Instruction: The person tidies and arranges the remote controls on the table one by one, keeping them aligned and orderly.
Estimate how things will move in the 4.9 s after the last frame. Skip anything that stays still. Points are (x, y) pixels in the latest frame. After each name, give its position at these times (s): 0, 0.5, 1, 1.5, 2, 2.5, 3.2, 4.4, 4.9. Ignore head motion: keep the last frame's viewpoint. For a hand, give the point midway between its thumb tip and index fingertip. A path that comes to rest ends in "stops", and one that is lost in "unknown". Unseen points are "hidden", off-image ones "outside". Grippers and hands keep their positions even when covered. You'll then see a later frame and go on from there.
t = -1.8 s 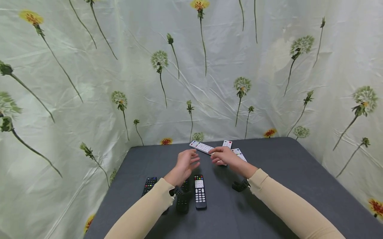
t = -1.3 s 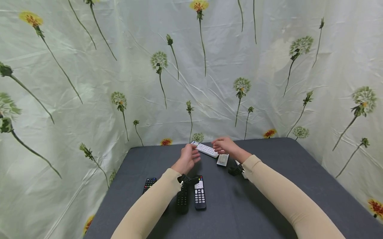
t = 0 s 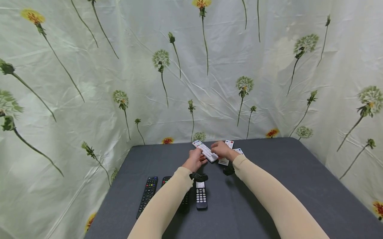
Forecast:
white remote with colored buttons: (205, 151) (206, 151) (207, 148) (210, 149) (213, 158) (216, 175) (220, 190) stops
left hand: (200, 151) (204, 156) (204, 153) (205, 154) (207, 162) (209, 174) (215, 186) (210, 182) (210, 170)
right hand: (210, 150) (209, 152) (210, 150) (212, 151) (216, 159) (219, 175) (222, 190) (221, 193) (226, 182)

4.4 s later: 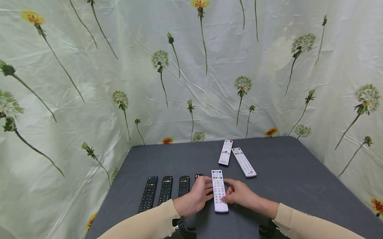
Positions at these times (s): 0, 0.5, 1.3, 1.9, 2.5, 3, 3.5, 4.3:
left hand: (210, 181) (210, 169) (228, 158) (235, 164) (238, 166) (239, 167) (241, 163) (239, 168)
right hand: (221, 192) (226, 181) (243, 162) (250, 162) (249, 166) (248, 167) (248, 164) (248, 168)

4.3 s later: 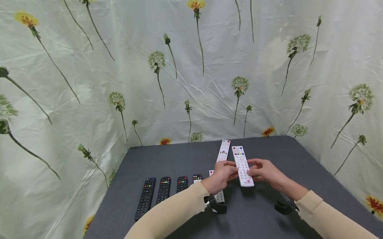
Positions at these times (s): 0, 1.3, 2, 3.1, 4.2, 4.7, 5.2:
white remote with red logo: (242, 166) (239, 187) stops
left hand: (237, 168) (234, 190) (232, 188) (231, 190) (213, 152) (211, 148) (211, 149)
right hand: (246, 168) (242, 189) (241, 191) (242, 191) (240, 166) (231, 153) (228, 150)

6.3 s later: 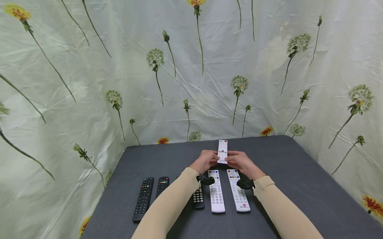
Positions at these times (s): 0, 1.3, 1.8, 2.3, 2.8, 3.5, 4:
white remote with black and red buttons: (223, 151) (237, 155) (245, 163) (252, 173) (256, 183) (258, 189) (259, 189)
left hand: (218, 155) (232, 160) (239, 168) (244, 176) (251, 186) (257, 191) (259, 190)
right hand: (226, 156) (241, 161) (249, 169) (256, 179) (262, 189) (264, 195) (265, 195)

